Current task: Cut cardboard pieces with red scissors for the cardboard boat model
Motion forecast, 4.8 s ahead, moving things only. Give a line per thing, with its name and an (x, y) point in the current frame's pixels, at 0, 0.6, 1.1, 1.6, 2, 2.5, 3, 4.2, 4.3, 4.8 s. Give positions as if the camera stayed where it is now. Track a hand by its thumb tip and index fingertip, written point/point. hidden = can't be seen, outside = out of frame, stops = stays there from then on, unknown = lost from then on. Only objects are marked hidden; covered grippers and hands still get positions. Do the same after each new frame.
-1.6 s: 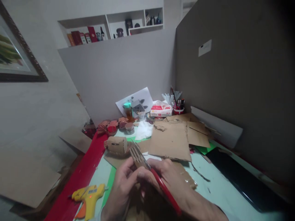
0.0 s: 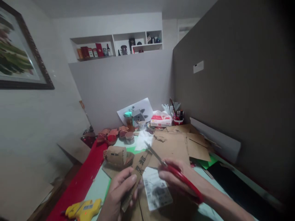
red scissors: (171, 169) (168, 180) (168, 185) (167, 184) (169, 179) (164, 193) (159, 191) (161, 190) stops
printed cardboard strip: (137, 174) (131, 170) (139, 176) (141, 178) (139, 183) (126, 168) (133, 172) (136, 174) (137, 174) (136, 180)
left hand: (139, 172)/(139, 179) (134, 166)/(135, 175) (140, 173)/(141, 176) (142, 171)/(147, 175) (140, 170)/(140, 172) (126, 162)/(126, 159) (134, 168)/(131, 166) (140, 171)/(134, 169) (140, 172)/(134, 169) (143, 173)/(138, 166)
right hand: (157, 172)/(163, 176) (161, 203)/(168, 194) (161, 202)/(169, 195) (157, 198)/(164, 192) (154, 183)/(160, 187) (154, 204)/(153, 192) (149, 203)/(147, 188) (151, 185)/(154, 196) (149, 186)/(152, 195) (150, 185)/(157, 200)

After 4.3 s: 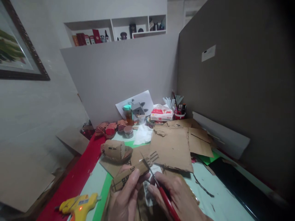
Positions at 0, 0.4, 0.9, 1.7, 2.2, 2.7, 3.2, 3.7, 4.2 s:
red scissors: (161, 188) (163, 189) (182, 177) (186, 153) (184, 155) (184, 155) (184, 155) (184, 155) hidden
printed cardboard strip: (134, 171) (133, 177) (114, 155) (128, 165) (129, 164) (132, 161) (145, 169) (152, 172) (150, 174)
left hand: (138, 169)/(131, 165) (141, 170)/(136, 162) (123, 160)/(117, 161) (134, 164)/(135, 170) (136, 166)/(136, 172) (140, 167)/(138, 168) (150, 173)/(148, 174) (157, 180)/(157, 179) (149, 174)/(147, 170)
right hand: (148, 184)/(151, 192) (149, 183)/(156, 198) (186, 182)/(188, 185) (162, 163)/(162, 160) outside/(162, 218) outside outside/(197, 190) unknown

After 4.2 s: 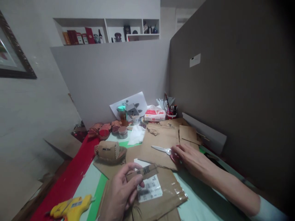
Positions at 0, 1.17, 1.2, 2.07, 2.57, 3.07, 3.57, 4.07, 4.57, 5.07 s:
red scissors: hidden (154, 162) (153, 162) hidden hidden (149, 182) stops
printed cardboard strip: (143, 172) (133, 165) (133, 165) (122, 159) stops
left hand: (142, 171)/(140, 169) (137, 164)/(136, 165) (139, 165)/(138, 168) (129, 160)/(129, 168) (129, 161)/(129, 170) (130, 161)/(130, 169) (130, 165)/(129, 173) (129, 164)/(127, 173) stops

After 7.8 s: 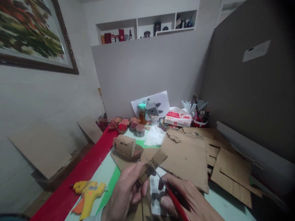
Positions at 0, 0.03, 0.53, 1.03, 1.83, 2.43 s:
red scissors: (170, 193) (170, 193) hidden hidden (171, 194) (176, 186)
printed cardboard strip: (152, 166) (152, 166) (154, 161) (153, 161) (156, 165) (147, 165)
left hand: (143, 160)/(147, 182) (142, 159)/(148, 180) (157, 177)/(155, 179) (151, 166)/(153, 177) (152, 168)/(156, 183) (147, 167)/(151, 175)

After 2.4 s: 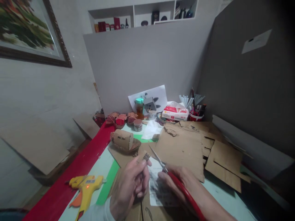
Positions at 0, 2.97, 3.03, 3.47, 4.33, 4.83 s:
red scissors: (172, 176) hidden (165, 189) stops
left hand: (145, 159)/(148, 167) (148, 159)/(146, 165) (147, 159)/(145, 165) (146, 157)/(144, 167) (148, 160)/(152, 157) (144, 156)/(145, 157)

